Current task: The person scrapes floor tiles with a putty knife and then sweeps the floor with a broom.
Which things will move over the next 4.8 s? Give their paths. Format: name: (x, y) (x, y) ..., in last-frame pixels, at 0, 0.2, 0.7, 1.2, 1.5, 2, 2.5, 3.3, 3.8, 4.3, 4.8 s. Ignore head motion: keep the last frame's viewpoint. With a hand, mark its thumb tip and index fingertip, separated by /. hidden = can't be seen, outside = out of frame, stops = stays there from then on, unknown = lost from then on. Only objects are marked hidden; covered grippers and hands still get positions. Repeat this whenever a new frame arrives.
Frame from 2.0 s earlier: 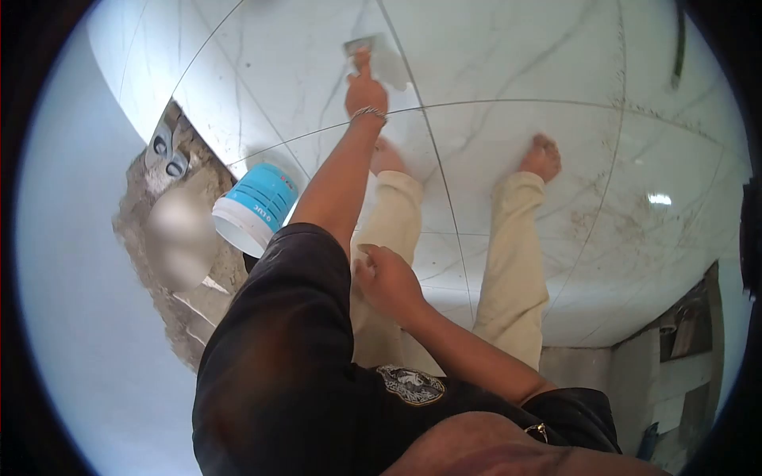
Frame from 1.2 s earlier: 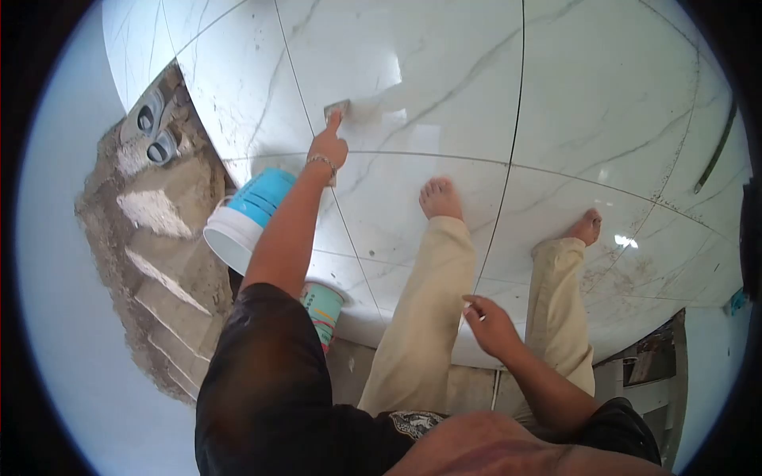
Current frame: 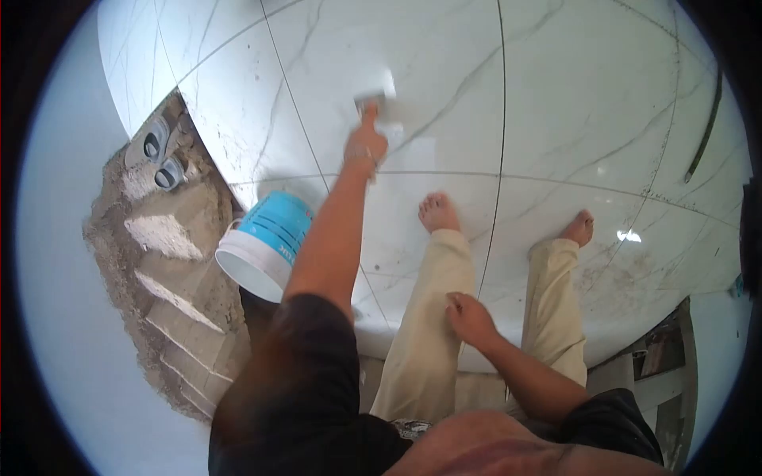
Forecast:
metal putty knife: (370, 109) (336, 66) (348, 53) (347, 161) (291, 70) (364, 110) (382, 164) (425, 126) (475, 148) (360, 59) (347, 157)
left hand: (373, 127)/(368, 95) (343, 84)/(336, 58) (354, 71)/(348, 42) (343, 177)/(340, 147) (297, 93)/(291, 68) (362, 129)/(358, 98) (394, 178)/(375, 151) (429, 152)/(426, 117) (469, 168)/(472, 135) (394, 41)/(381, 15) (389, 163)/(375, 155)
right hand: (449, 307)/(451, 296) (444, 310)/(444, 301) (442, 307)/(443, 297) (439, 308)/(439, 297) (450, 310)/(451, 301) (449, 311)/(449, 303) (455, 311)/(453, 299) (447, 330)/(444, 318) (454, 319)/(449, 308) (452, 323)/(449, 313) (446, 320)/(445, 313)

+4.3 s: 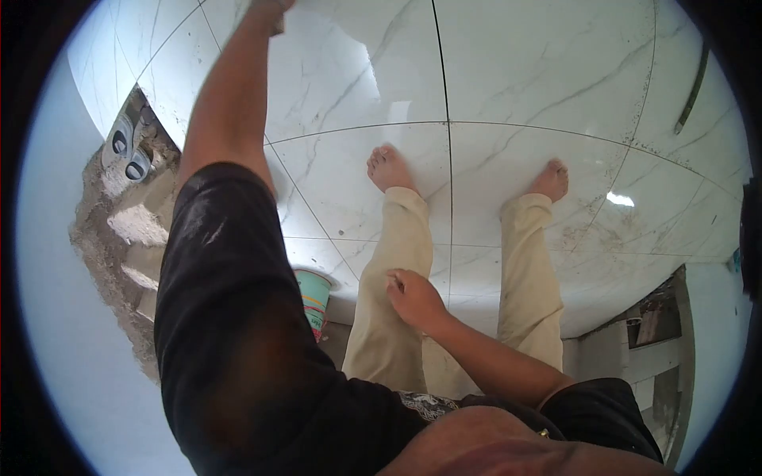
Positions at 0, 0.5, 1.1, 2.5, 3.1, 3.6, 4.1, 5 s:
metal putty knife: (279, 24) (287, 122) (273, 136) (374, 117) (503, 224) (514, 259) (461, 272) hidden
broom with yellow and blue head: (698, 81) (698, 81) (698, 81) (698, 81) (698, 81) (701, 81) hidden outside
left hand: outside (330, 122)/(317, 116) (313, 141)/(303, 133) (386, 148)/(370, 116) (504, 251)/(494, 240) (503, 286)/(491, 271) (457, 300)/(434, 287) (279, 378)/(277, 370)
right hand: (391, 285)/(391, 275) (385, 283)/(388, 275) (385, 269)/(387, 262) (424, 231)/(421, 227) (543, 159)/(577, 136) (687, 94)/(698, 108) unknown

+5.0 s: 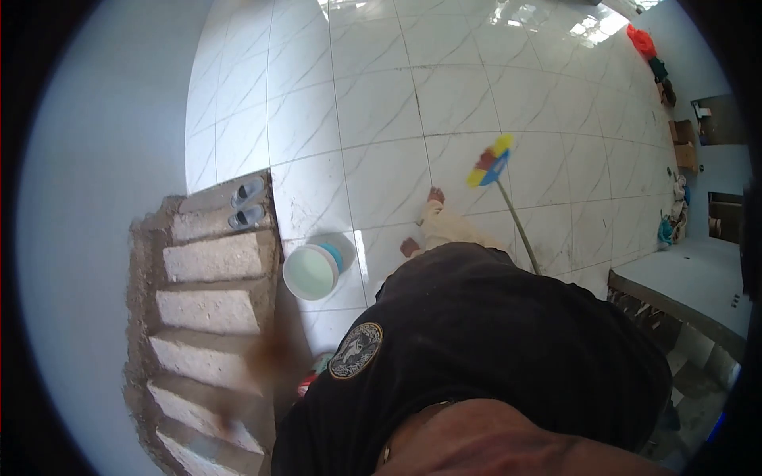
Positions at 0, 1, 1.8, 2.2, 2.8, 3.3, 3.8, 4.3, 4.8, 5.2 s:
metal putty knife: hidden hidden (272, 58) (318, 8) (292, 33) outside (273, 10) outside outside outside
broom with yellow and blue head: (511, 209) outside (446, 68) (374, 5) (498, 102) outside (493, 51) outside (500, 18) (579, 103)
left hand: (357, 337)/(352, 338) (293, 190)/(293, 189) (262, 63)/(262, 66) (308, 15)/(306, 16) (285, 41)/(282, 42) outside (274, 10)/(270, 13) outside outside outside
right hand: (535, 283)/(541, 287) (430, 24)/(436, 31) (441, 113)/(443, 121) (379, 36)/(379, 44) (486, 150)/(483, 162) (417, 6)/(416, 11) (488, 86)/(488, 96) (472, 22)/(472, 27) (503, 53)/(501, 60) (577, 146)/(577, 157)

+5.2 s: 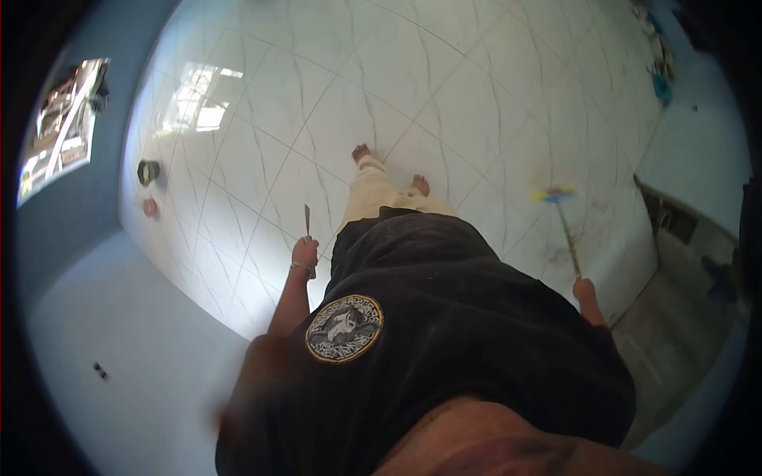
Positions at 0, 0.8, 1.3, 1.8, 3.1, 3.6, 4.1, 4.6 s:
metal putty knife: (308, 227) (252, 166) (280, 67) (365, 31) (632, 163) (642, 193) (634, 285) (615, 260)
broom with yellow and blue head: (568, 236) (407, 66) (468, 129) (527, 264) (605, 232) (559, 316) (581, 314) (476, 354)
left hand: (316, 248)/(315, 248) (259, 175)/(258, 180) (280, 82)/(277, 83) (361, 47)/(350, 49) (631, 161)/(631, 158) (641, 188)/(640, 186) (633, 279)/(632, 277) (616, 254)/(617, 247)
right hand: (573, 275)/(576, 281) (450, 110)/(453, 113) (518, 185)/(522, 199) (462, 300)/(461, 306) (592, 229)/(588, 228) (554, 322)/(548, 320) (579, 316)/(573, 314) (476, 350)/(471, 346)

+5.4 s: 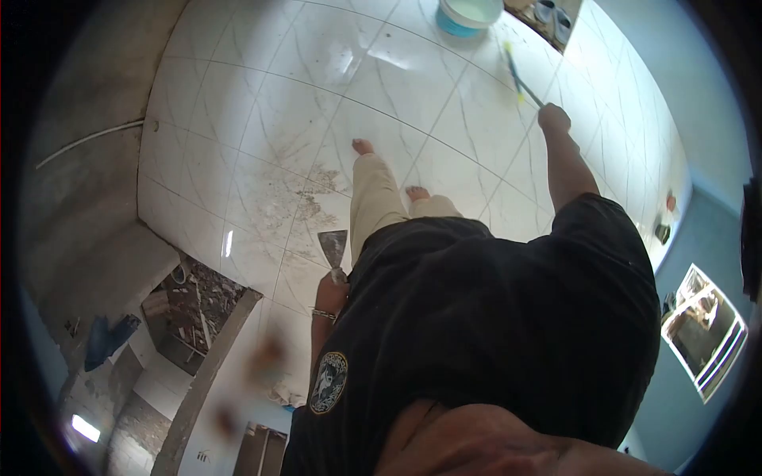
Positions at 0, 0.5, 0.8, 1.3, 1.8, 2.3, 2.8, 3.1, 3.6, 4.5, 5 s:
metal putty knife: (335, 257) (303, 160) (311, 126) (328, 101) (381, 93) (396, 96) (366, 133) (320, 178) (300, 228) (281, 86) (253, 69)
broom with yellow and blue head: (531, 94) (301, 134) (375, 83) (585, 117) (593, 75) (559, 55) (485, 45) (407, 32) (272, 154) (287, 74) outside
left hand: (345, 281)/(341, 279) (301, 179)/(300, 182) (303, 151)/(303, 153) (322, 126)/(316, 134) (394, 104)/(381, 120) (411, 108)/(399, 125) (373, 144)/(367, 160) (325, 187)/(332, 206) (305, 236)/(318, 245) (284, 92)/(287, 106) (255, 68)/(263, 83)
right hand: (542, 111)/(542, 113) (337, 118)/(341, 117) (441, 105)/(447, 105) (595, 133)/(593, 137) (612, 101)/(611, 106) (589, 75)/(588, 79) (513, 51)/(512, 56) (462, 34)/(466, 37) (310, 135)/(315, 130) (331, 45)/(330, 36) outside

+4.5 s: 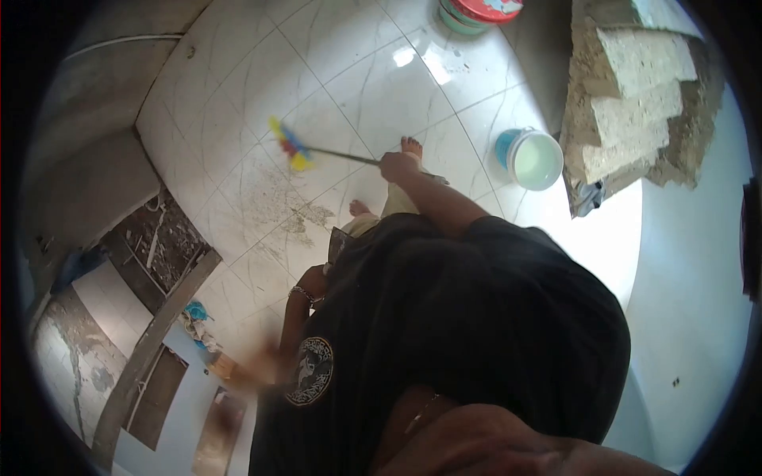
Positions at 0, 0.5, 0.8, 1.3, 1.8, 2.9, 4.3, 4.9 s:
metal putty knife: (336, 250) (318, 215) (267, 205) (218, 199) (228, 162) (339, 220) (484, 30) (604, 17)
broom with yellow and blue head: (341, 155) (535, 90) (386, 63) (311, 25) (283, 17) (209, 100) (392, 40) (539, 27)
left hand: (338, 275)/(334, 274) (321, 233)/(322, 238) (276, 225)/(278, 231) (221, 209)/(227, 220) (234, 167)/(241, 178) (344, 199)/(351, 199) (430, 30)/(443, 28) (588, 28)/(587, 22)
right hand: (396, 154)/(402, 140) (555, 106)/(558, 108) (459, 72)/(461, 73) (358, 6)/(370, 4) outside (212, 63)/(215, 57) (395, 44)/(401, 65) (271, 122)/(277, 128)

